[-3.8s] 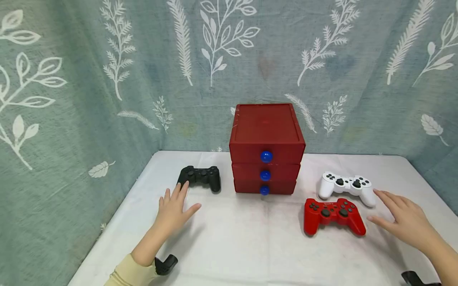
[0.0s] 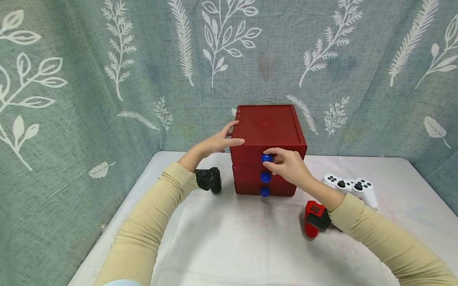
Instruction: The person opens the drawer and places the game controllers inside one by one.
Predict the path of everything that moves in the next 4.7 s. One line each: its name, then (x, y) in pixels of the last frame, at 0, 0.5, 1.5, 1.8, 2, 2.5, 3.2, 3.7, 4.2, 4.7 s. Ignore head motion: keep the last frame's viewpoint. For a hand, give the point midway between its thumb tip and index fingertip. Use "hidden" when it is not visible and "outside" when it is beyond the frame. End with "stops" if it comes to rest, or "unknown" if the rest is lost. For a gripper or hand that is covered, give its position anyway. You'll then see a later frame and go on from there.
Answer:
red drawer with blue knob: (267, 156) (267, 159) (269, 171) (269, 173) (269, 174) (270, 181) (269, 188) (270, 193) stops
right hand: (254, 159) (255, 165) (256, 180) (256, 184) (257, 186) (258, 194) (259, 206) (258, 212) (267, 209) (296, 200)

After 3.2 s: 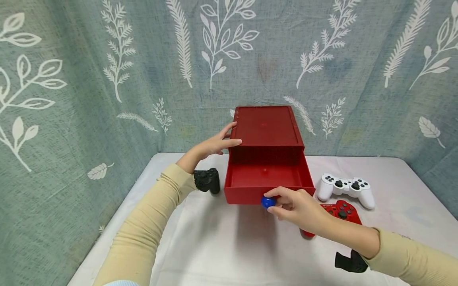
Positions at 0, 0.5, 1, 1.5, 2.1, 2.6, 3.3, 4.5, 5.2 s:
red game controller: (337, 212) (337, 212) (337, 212) (337, 212) (337, 212) (337, 212) (337, 212) (328, 210) (332, 200)
right hand: (258, 205) (257, 211) (265, 208) (293, 199) (327, 191) (327, 197) (325, 207) (323, 215) (329, 206)

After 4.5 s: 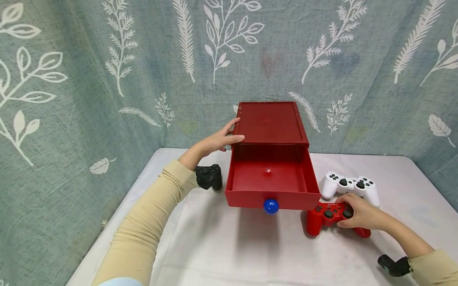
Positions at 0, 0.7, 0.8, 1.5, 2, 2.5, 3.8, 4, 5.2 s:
red game controller: (337, 214) (343, 205) (345, 201) (354, 186) (359, 172) (366, 158) (300, 151) (291, 150) (266, 165)
right hand: (327, 214) (333, 205) (335, 203) (346, 186) (351, 172) (355, 159) (295, 153) (287, 152) (263, 163)

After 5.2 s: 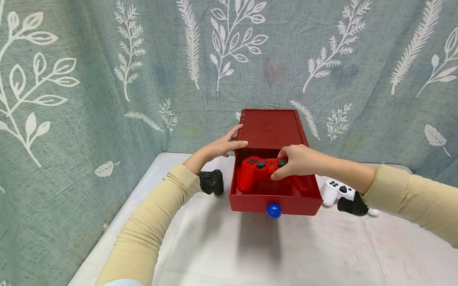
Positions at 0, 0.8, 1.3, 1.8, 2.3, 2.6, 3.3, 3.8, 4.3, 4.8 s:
right hand: (267, 168) (268, 177) (268, 181) (268, 181) (262, 177) (257, 175) (260, 187) (266, 216) (262, 220) (260, 216)

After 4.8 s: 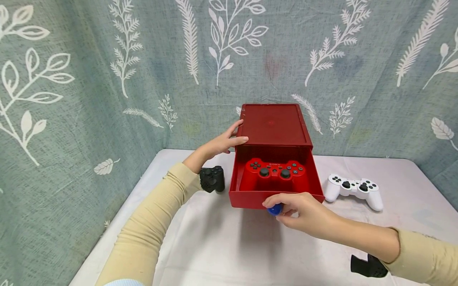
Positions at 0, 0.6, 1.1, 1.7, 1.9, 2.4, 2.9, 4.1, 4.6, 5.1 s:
red drawer with blue knob: (273, 198) (274, 193) (276, 193) (274, 191) (274, 190) (274, 183) (273, 173) (273, 158) stops
right hand: (261, 214) (264, 207) (276, 207) (264, 205) (264, 203) (264, 194) (262, 183) (262, 162) (262, 159) (263, 159)

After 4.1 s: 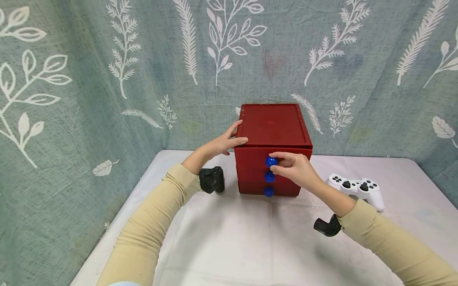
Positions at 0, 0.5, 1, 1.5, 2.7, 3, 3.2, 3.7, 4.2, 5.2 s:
red drawer with blue knob: (270, 176) (270, 176) (270, 176) (270, 176) (269, 174) (269, 174) (270, 175) (269, 178) (270, 184) (271, 192)
right hand: (261, 162) (261, 159) (263, 159) (270, 173) (261, 176) (261, 175) (261, 176) (261, 182) (262, 192) (263, 204)

